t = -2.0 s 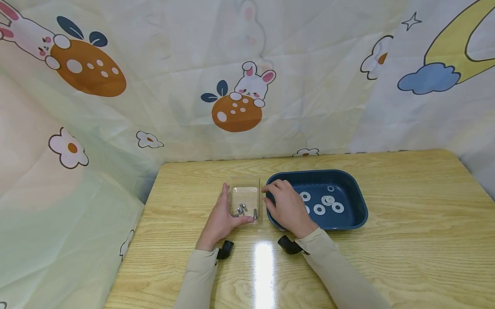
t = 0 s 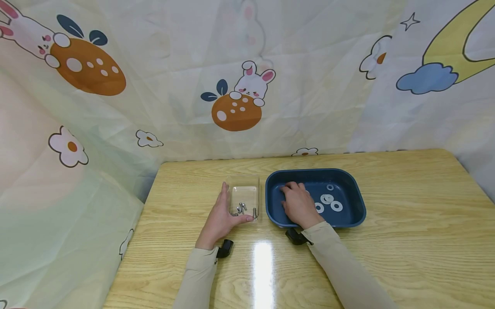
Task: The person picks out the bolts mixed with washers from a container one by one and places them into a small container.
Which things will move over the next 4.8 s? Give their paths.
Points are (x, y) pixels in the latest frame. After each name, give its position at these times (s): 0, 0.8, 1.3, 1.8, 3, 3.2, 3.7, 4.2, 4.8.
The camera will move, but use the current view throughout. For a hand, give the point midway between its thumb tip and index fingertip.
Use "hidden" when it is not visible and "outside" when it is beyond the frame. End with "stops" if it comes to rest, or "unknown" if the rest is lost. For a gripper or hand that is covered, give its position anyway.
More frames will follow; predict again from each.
small metal bolt: hidden (285, 200) (285, 202) (283, 199) (271, 193) (267, 194) (260, 198) (255, 202) (254, 204)
right hand: (283, 196) (290, 199) (290, 201) (286, 198) (272, 194) (268, 196) (261, 199) (257, 203) (255, 205)

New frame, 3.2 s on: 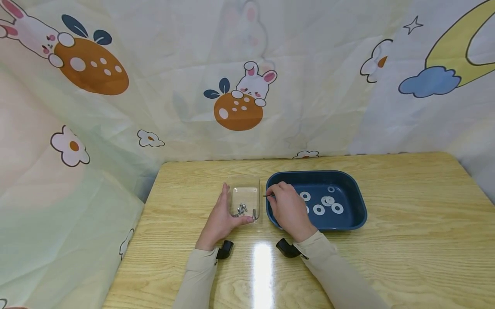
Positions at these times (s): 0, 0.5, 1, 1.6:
small metal bolt: (268, 196) (261, 199) (256, 203) (254, 205)
right hand: (269, 197) (262, 201) (257, 205) (256, 206)

